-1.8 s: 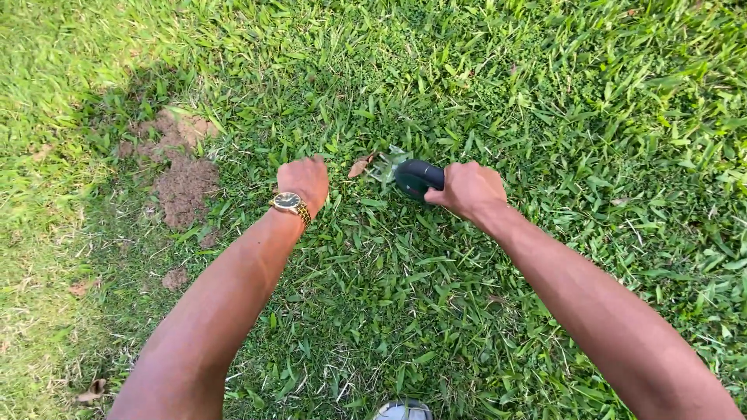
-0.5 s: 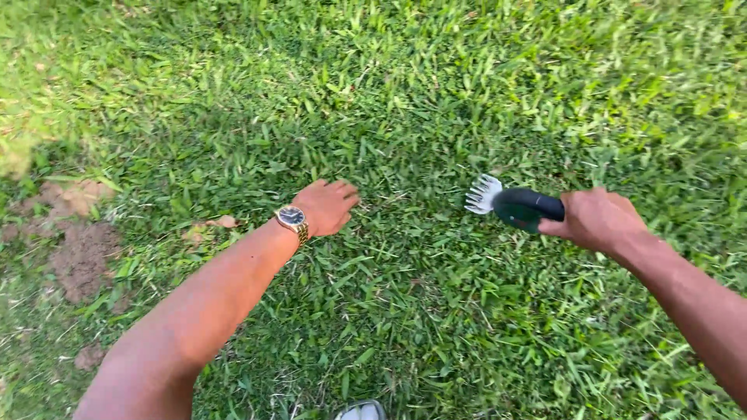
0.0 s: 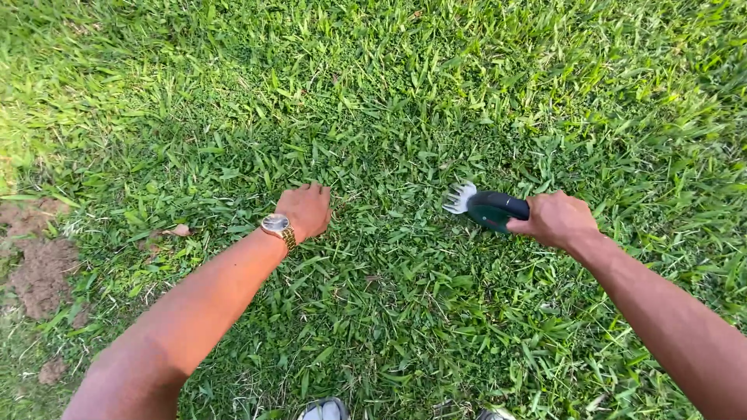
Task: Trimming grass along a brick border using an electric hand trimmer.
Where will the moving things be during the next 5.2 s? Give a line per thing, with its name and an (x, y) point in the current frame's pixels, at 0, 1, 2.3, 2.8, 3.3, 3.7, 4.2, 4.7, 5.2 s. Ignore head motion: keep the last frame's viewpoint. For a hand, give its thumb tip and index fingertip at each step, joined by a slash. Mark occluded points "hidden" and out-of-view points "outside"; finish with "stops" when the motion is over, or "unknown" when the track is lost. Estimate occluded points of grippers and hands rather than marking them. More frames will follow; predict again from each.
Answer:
dark green electric grass trimmer: (488, 209) (387, 178) (255, 160) (213, 150) (334, 191) (288, 190) (222, 192) (405, 138) (503, 168)
left hand: (326, 213)/(319, 194) (302, 220)/(240, 190) (270, 218)/(205, 193) (255, 220)/(193, 202) (187, 229)/(173, 216) (193, 221)/(179, 214) (163, 213)/(145, 197) (270, 188)/(254, 167) (368, 167)/(338, 138)
right hand: (506, 228)/(526, 219) (404, 190)/(427, 180) (270, 174)/(292, 160) (235, 166)/(256, 150) (351, 201)/(372, 188) (305, 201)/(325, 189) (240, 203)/(262, 184) (417, 159)/(445, 137) (521, 184)/(544, 173)

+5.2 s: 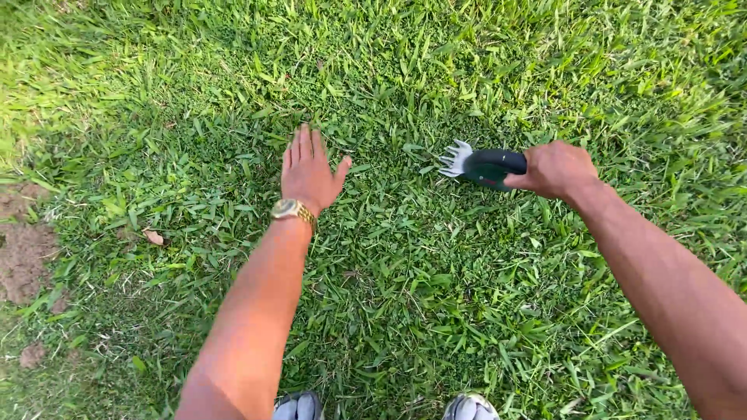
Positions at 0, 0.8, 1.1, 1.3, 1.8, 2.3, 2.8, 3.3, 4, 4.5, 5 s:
dark green electric grass trimmer: (486, 167) (397, 152) (357, 149) (333, 146) (277, 142) (221, 134) (318, 109) (492, 156) (412, 137) (358, 129) (302, 119)
left hand: (345, 163)/(314, 132) (322, 203)/(268, 184) (322, 203)/(268, 185) (319, 203)/(266, 185) (316, 205)/(264, 187) (319, 208)/(270, 189) (318, 210)/(270, 191) (361, 181)/(308, 163) (317, 183)/(254, 167) (305, 178)/(243, 161) (306, 178)/(243, 159)
right hand: (503, 184)/(529, 173) (413, 166)/(436, 152) (374, 162)/(398, 149) (348, 159)/(371, 146) (289, 153)/(312, 139) (232, 148)/(260, 132) (333, 126)/(363, 109) (510, 173)/(537, 160) (427, 151)/(454, 136) (373, 141)/(396, 127) (316, 133)/(339, 115)

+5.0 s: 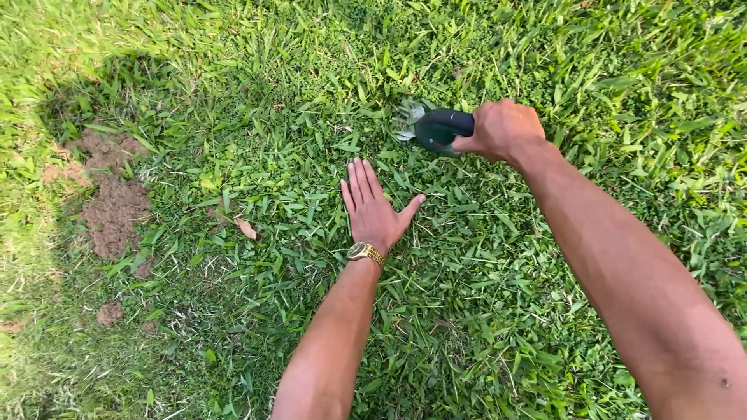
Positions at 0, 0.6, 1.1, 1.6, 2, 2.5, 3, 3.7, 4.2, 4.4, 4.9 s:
dark green electric grass trimmer: (437, 129) (350, 110) (541, 119) (632, 177) (571, 146) (493, 120) (418, 103) (520, 102) (662, 163) (624, 144) (537, 104)
left hand: (423, 196)/(360, 160) (423, 199)/(359, 164) (432, 195)/(381, 154) (510, 205)/(455, 158) (509, 203)/(453, 156) (448, 176)/(385, 143) (442, 181)/(382, 149) (460, 187)/(415, 145) (538, 179)/(485, 134) (535, 177)/(482, 131) (490, 158)/(428, 124)
right hand: (451, 150)/(480, 134) (364, 126)/(393, 111) (554, 146)/(595, 130) (654, 201)/(691, 197) (590, 169)/(621, 159) (505, 140)/(540, 128) (428, 121)/(463, 102) (538, 127)/(571, 115) (685, 186)/(719, 184) (646, 165)/(685, 163) (553, 123)/(587, 112)

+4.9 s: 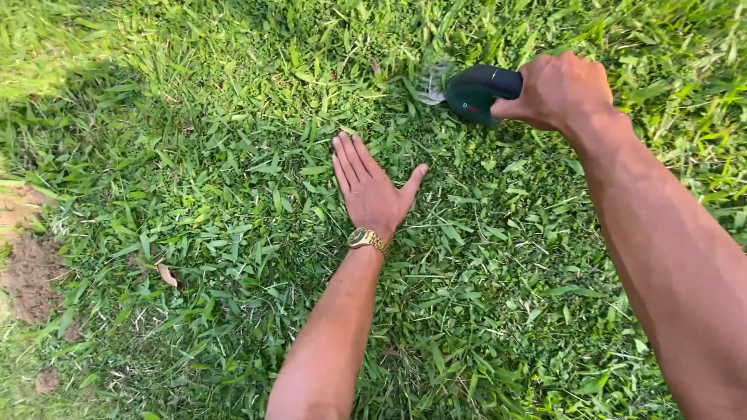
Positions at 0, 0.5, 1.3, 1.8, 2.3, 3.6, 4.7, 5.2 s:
dark green electric grass trimmer: (473, 93) (392, 79) (558, 98) (622, 110) (529, 75) (471, 85) (529, 323) (518, 300)
left hand: (425, 165)/(348, 135) (424, 169)/(347, 140) (428, 166)/(362, 132) (477, 162)/(415, 117) (475, 159)/(407, 117) (471, 163)/(409, 121) (441, 262)/(414, 227) (441, 263)/(415, 229)
right hand: (492, 114)/(532, 95) (409, 97)/(444, 76) (575, 128)/(618, 116) (648, 136)/(691, 128) (549, 98)/(592, 82) (497, 117)/(531, 98) (538, 343)/(536, 364) (524, 320)/(522, 345)

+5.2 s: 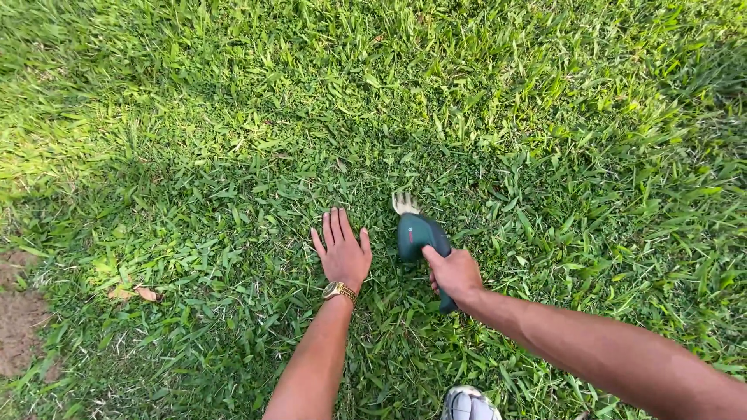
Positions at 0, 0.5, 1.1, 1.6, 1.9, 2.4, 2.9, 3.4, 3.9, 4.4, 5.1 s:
dark green electric grass trimmer: (419, 238) (415, 213) (416, 204) (416, 192) (415, 181) (416, 148) (441, 227) (452, 225) (449, 234) (435, 225) (429, 202)
left hand: (363, 230)/(339, 209) (363, 229)/(339, 208) (363, 229)/(339, 208) (364, 229)/(339, 206) (376, 212)/(350, 186) (381, 216)/(352, 186) (380, 217)/(352, 185) (380, 221)/(351, 188) (382, 227)/(352, 192) (382, 235)/(355, 196) (380, 237)/(352, 198)
right hand: (426, 250)/(431, 272) (422, 224)/(426, 242) (423, 214)/(428, 230) (422, 201)/(427, 217) (421, 189)/(427, 205) (426, 158)/(427, 172) (466, 233)/(456, 254) (462, 249)/(490, 259) (435, 258)/(464, 265) (417, 244)/(448, 250) (410, 223)/(437, 230)

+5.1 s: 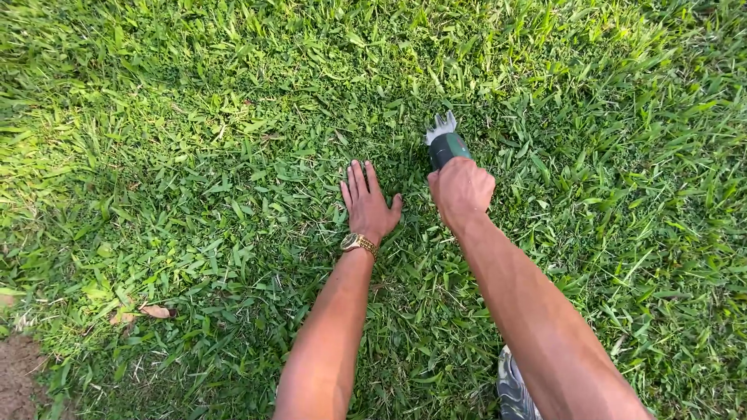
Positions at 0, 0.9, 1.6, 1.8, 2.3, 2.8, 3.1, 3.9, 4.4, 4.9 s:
dark green electric grass trimmer: (448, 149) (439, 127) (430, 95) (459, 89) (446, 188) (438, 189) (435, 181) (431, 157) (427, 139) (425, 126)
left hand: (398, 197)/(362, 161) (398, 193)/(363, 159) (395, 194)/(362, 160) (395, 193)/(362, 159) (394, 193)/(365, 157) (386, 193)/(366, 158) stops
right hand: (431, 175)/(459, 178) (428, 150)/(450, 156) (428, 111)/(450, 108) (458, 103)/(487, 115) (454, 201)/(456, 218) (443, 200)/(447, 219) (440, 193)/(443, 210) (436, 169)/(440, 185) (432, 149)/(435, 165) (430, 136)/(434, 152)

